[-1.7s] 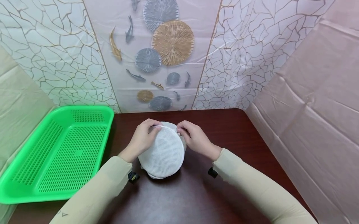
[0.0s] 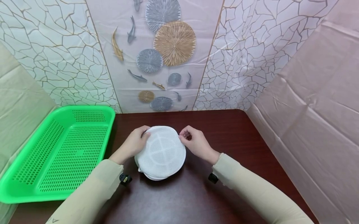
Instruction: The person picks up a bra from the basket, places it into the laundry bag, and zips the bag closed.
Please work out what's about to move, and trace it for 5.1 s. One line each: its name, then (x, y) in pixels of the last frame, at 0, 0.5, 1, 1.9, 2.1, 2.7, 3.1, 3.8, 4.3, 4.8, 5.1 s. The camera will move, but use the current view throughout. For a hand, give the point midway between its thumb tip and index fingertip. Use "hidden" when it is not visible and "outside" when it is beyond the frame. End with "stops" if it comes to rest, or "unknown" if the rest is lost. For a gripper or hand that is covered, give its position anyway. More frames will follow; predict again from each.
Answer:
round white mesh laundry bag: (161, 152) (156, 151) (154, 150) (156, 149) (156, 153) (152, 155) (151, 155) (151, 155) (152, 153) stops
left hand: (155, 132) (150, 130) (148, 129) (159, 124) (169, 128) (167, 132) (165, 131) (163, 130) (159, 128) (156, 127) (155, 127)
right hand: (184, 135) (185, 133) (186, 134) (184, 132) (182, 133) (179, 136) (179, 138) (176, 138) (178, 137) (179, 138) (180, 138)

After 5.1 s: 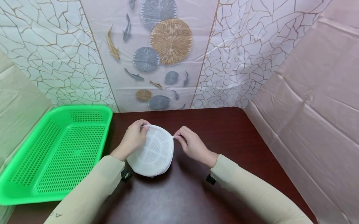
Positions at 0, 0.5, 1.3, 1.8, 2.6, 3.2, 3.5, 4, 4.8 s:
left hand: (152, 126) (148, 126) (155, 122) (173, 131) (172, 135) (169, 134) (168, 132) (166, 131) (162, 128)

